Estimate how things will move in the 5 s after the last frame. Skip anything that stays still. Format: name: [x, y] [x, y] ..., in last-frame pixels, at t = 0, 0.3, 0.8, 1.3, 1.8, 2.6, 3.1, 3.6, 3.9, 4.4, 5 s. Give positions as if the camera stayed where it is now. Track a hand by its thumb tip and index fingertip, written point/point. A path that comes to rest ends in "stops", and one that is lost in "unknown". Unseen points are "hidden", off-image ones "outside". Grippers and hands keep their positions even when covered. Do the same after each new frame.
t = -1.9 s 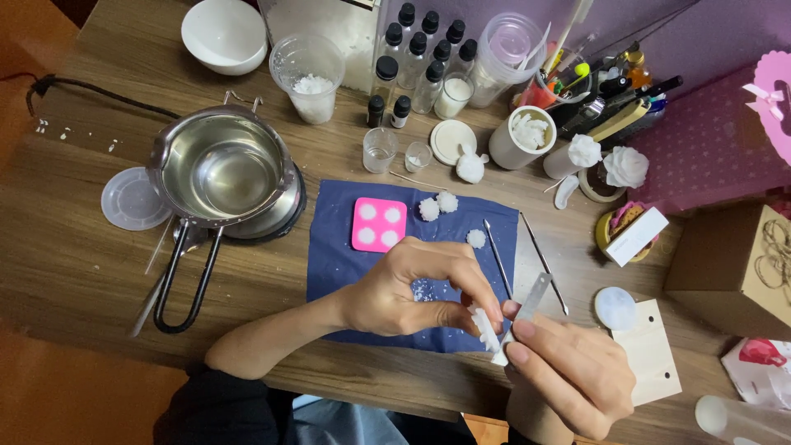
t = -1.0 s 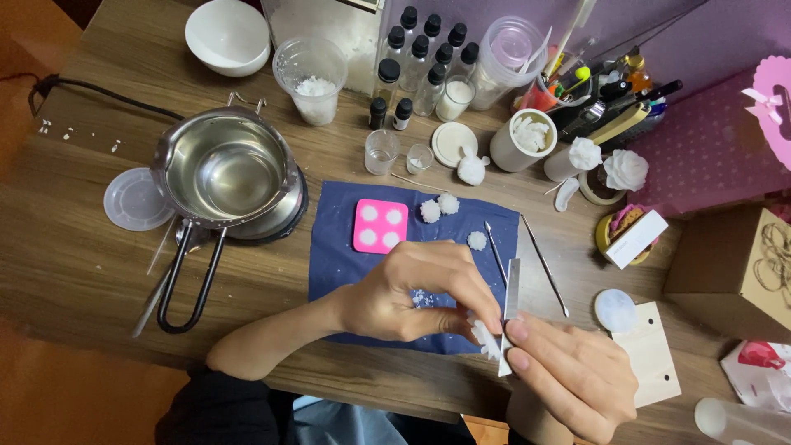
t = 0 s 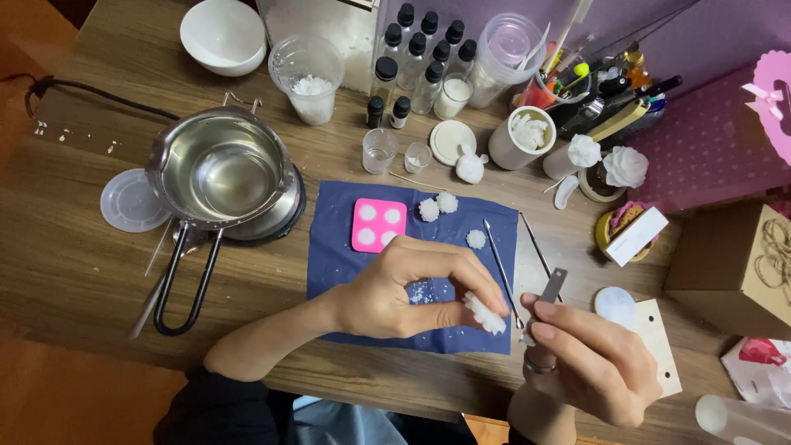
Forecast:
white wax flower: [486, 315] [486, 312] [483, 321] [483, 329] [483, 334] [484, 315] [484, 318] [482, 304] [483, 310] [483, 321] [483, 322]
flat metal craft blade: [545, 305] [542, 311] [530, 314] [523, 314] [518, 315] [512, 325] [508, 325] [521, 331] [509, 323] [508, 328] [506, 330]
left hand: [487, 321]/[498, 311] [486, 327]/[493, 308] [483, 336]/[490, 317] [483, 340]/[491, 331] [480, 347]/[488, 334] [486, 318]/[488, 328] [488, 324]/[486, 329] [483, 312]/[485, 310] [486, 318]/[486, 318] [484, 321]/[479, 335] [486, 323]/[480, 337]
right hand: [537, 344]/[541, 327] [526, 349]/[537, 334] [513, 346]/[531, 337] [524, 364]/[523, 338] [523, 355]/[523, 339] [517, 313]/[517, 314] [516, 320]/[512, 317] [528, 324]/[530, 322] [519, 319]/[513, 313] [515, 325]/[509, 315] [514, 328]/[504, 319]

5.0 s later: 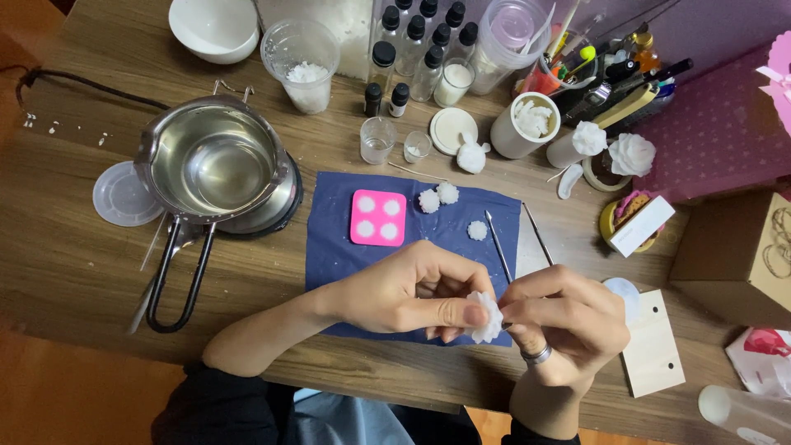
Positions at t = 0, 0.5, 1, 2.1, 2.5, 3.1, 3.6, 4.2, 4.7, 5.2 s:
white wax flower: [483, 316] [483, 310] [483, 309] [477, 301] [487, 300] [500, 299] [511, 297] [504, 283] [505, 289] [504, 294]
flat metal craft blade: [508, 324] hidden hidden hidden hidden hidden [552, 294] [537, 276] [527, 296] hidden
left hand: [487, 317]/[480, 331] [489, 315]/[479, 322] [487, 315]/[484, 317] [479, 299]/[469, 316] outside/[477, 440] [361, 379]/[436, 430] [519, 305]/[512, 310] [505, 279]/[504, 296] [511, 283]/[500, 305] [509, 288]/[500, 308]
right hand: [516, 321]/[505, 312] [519, 318]/[504, 311] [507, 323]/[498, 322] [536, 340]/[552, 359] [658, 317]/[642, 308] [641, 331]/[640, 318] [568, 297]/[562, 291] [551, 291]/[539, 285] [542, 290]/[531, 285] [534, 287]/[525, 286]

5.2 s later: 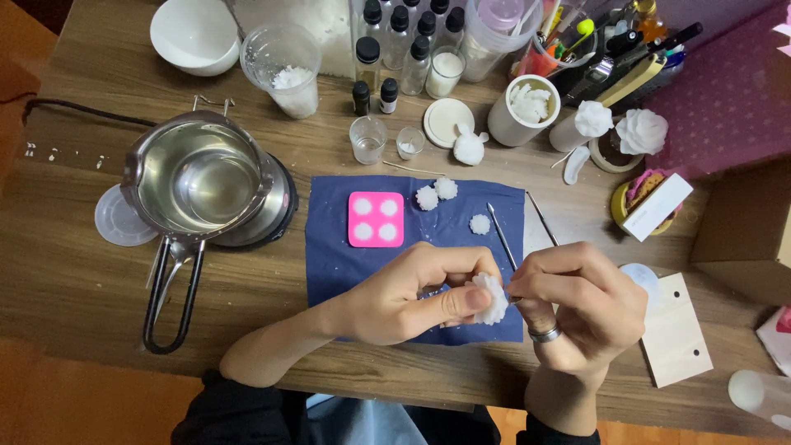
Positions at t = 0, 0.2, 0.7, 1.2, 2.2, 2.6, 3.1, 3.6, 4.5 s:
white wax flower: [488, 299] [488, 299] [489, 294] [489, 290] [492, 291] [486, 266] [467, 257] [485, 278] [431, 244]
left hand: [491, 293]/[486, 313] [492, 293]/[483, 313] [492, 293]/[488, 305] [493, 288]/[482, 288] [493, 295]/[488, 281] [487, 271]/[495, 259] [468, 251]/[471, 263] [482, 273]/[491, 260] [429, 249]/[438, 231]
right hand: [524, 288]/[516, 287] [524, 286]/[513, 288] [536, 290]/[512, 292] [528, 288]/[510, 295] [510, 302]/[498, 307] [502, 300]/[506, 311] [521, 270]/[514, 284] [535, 301]/[524, 279] [518, 237]/[515, 247]

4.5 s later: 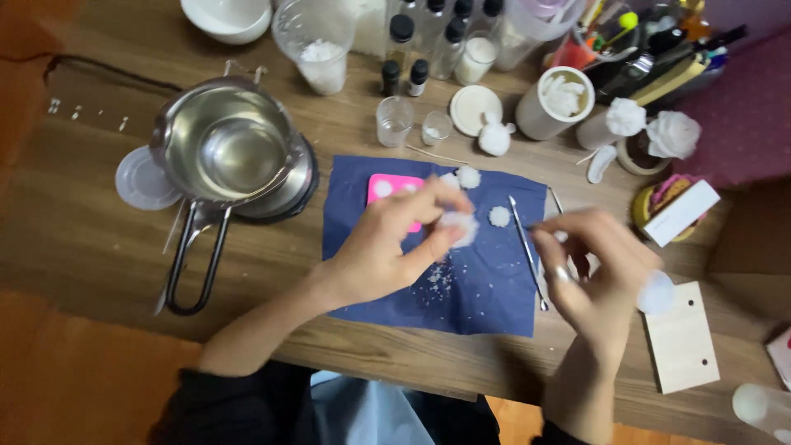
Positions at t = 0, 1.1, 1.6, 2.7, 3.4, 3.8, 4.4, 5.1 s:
white wax flower: [457, 229] hidden hidden [379, 274] [379, 274] [379, 274] [379, 274] hidden
flat metal craft blade: hidden [466, 232] [446, 215] [464, 226] [517, 263] [533, 270] [534, 277] [523, 261]
left hand: [455, 234]/[465, 216] [414, 267]/[411, 215] [416, 280]/[417, 221] [395, 281]/[392, 214] [440, 238]/[437, 171] [446, 235]/[440, 166] [449, 226]/[436, 161] [410, 261]/[405, 238]
right hand: [544, 229]/[540, 239] [469, 228]/[467, 235] [451, 227]/[453, 229] [472, 236]/[475, 244] [529, 275]/[529, 284] [546, 289]/[543, 296] [546, 295]/[544, 308] [530, 273]/[529, 278]

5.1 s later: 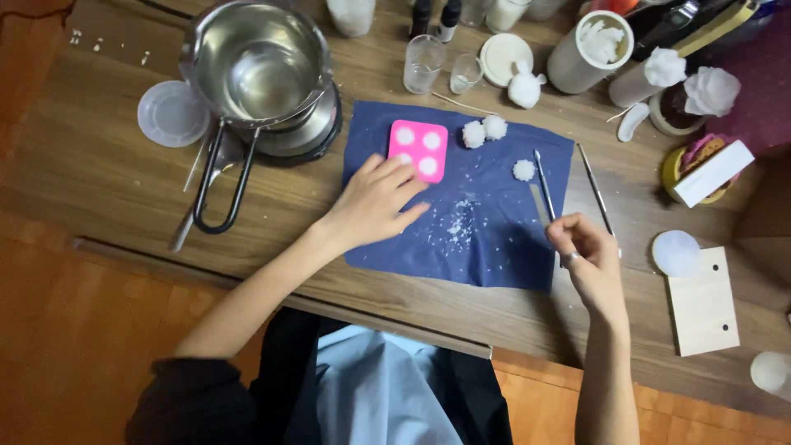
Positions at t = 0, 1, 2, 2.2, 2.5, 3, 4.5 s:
white wax flower: hidden [543, 133] [542, 149] [549, 150] [546, 168] [549, 170] [556, 180]
flat metal craft blade: [544, 215] hidden [621, 182] [615, 189] [595, 191] [602, 199] [594, 195]
left hand: [428, 210]/[424, 185] [545, 153]/[550, 109] [543, 162]/[547, 139] [549, 164]/[553, 147] [548, 181]/[552, 161] [547, 181]/[552, 154] [544, 200]/[541, 160]
right hand: [551, 226]/[549, 232] [650, 159]/[651, 164] [608, 201]/[626, 186] [595, 204]/[614, 206] [572, 212]/[590, 213] [573, 220]/[588, 224] [563, 218]/[588, 215]

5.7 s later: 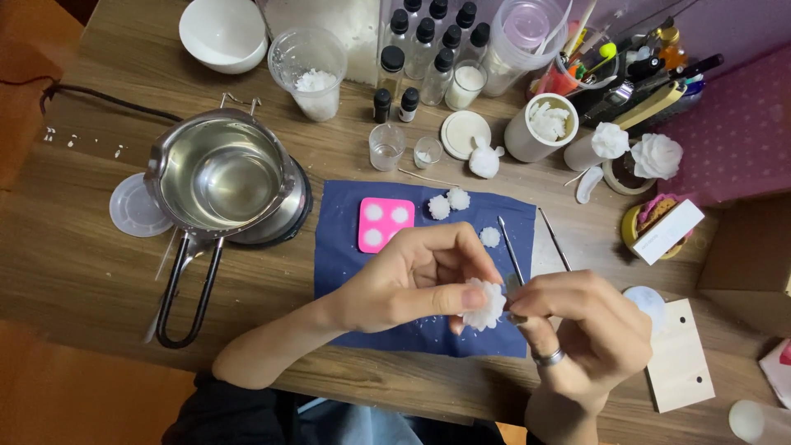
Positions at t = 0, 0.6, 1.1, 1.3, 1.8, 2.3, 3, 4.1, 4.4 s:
white wax flower: [483, 304] [489, 308] [491, 305] [491, 302] [484, 286] [489, 300] stops
flat metal craft blade: [513, 294] [519, 296] [520, 289] [521, 288] [523, 286] [526, 283] [525, 282] hidden hidden
left hand: [483, 298]/[491, 286] [488, 303]/[500, 288] [489, 305]/[505, 286] [491, 302]/[503, 283] [483, 284]/[494, 266] [487, 298]/[502, 283] stops
right hand: [529, 316]/[521, 308] [524, 311]/[517, 303] [536, 309]/[514, 306] [539, 313]/[513, 308] [518, 313]/[515, 309] [530, 303]/[521, 295] [524, 298]/[519, 295] [535, 307]/[513, 303] [539, 316]/[511, 300]

